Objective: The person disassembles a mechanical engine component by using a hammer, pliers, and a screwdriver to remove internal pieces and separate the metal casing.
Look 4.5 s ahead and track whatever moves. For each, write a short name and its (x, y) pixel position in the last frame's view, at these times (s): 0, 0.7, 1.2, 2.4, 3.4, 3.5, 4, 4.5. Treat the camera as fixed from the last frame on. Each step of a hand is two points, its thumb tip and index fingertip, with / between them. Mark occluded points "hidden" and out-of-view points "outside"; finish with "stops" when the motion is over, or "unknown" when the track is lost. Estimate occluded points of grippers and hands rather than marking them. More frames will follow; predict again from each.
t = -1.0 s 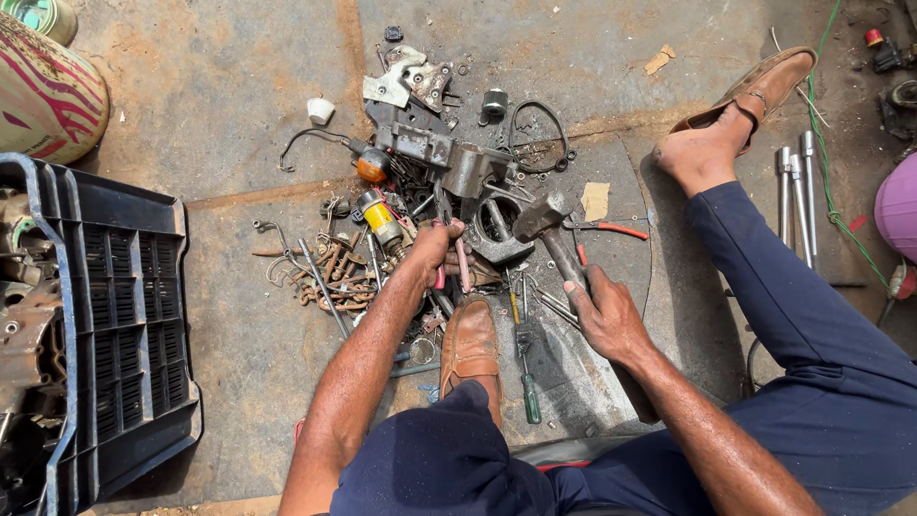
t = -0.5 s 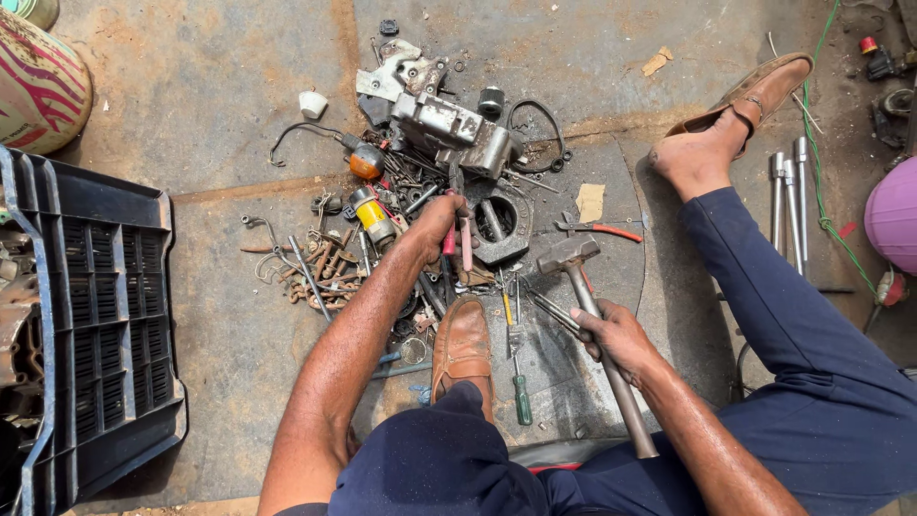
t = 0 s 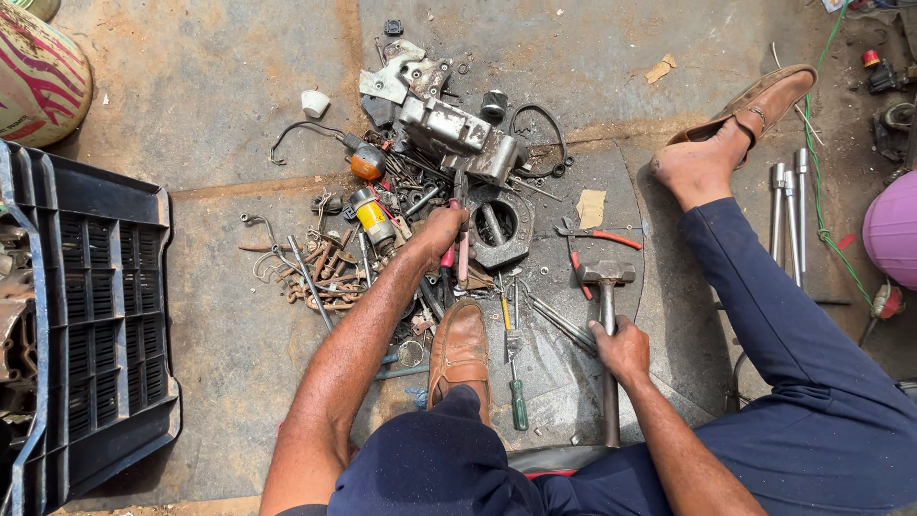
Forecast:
pink-handled pliers: (458, 226) (460, 225) (441, 240) (458, 293) (425, 310) (424, 310) (433, 296) (434, 269)
grey metal engine casing: (458, 138) (462, 139) (447, 158) (478, 206) (476, 211) (476, 211) (464, 209) (473, 195)
left hand: (467, 220)/(469, 227) (469, 224)/(471, 236) (438, 239)/(445, 249) (460, 310)/(467, 304) (427, 337)/(413, 336) (427, 341)/(412, 342) (437, 321)/(439, 302) (436, 299)/(430, 267)
right hand: (591, 324)/(607, 328) (515, 185)/(526, 182) (522, 192)/(527, 205) (550, 233)/(557, 239) (565, 260)/(567, 244) (555, 252)/(554, 234) (522, 255)/(534, 273) (515, 256)/(504, 270)

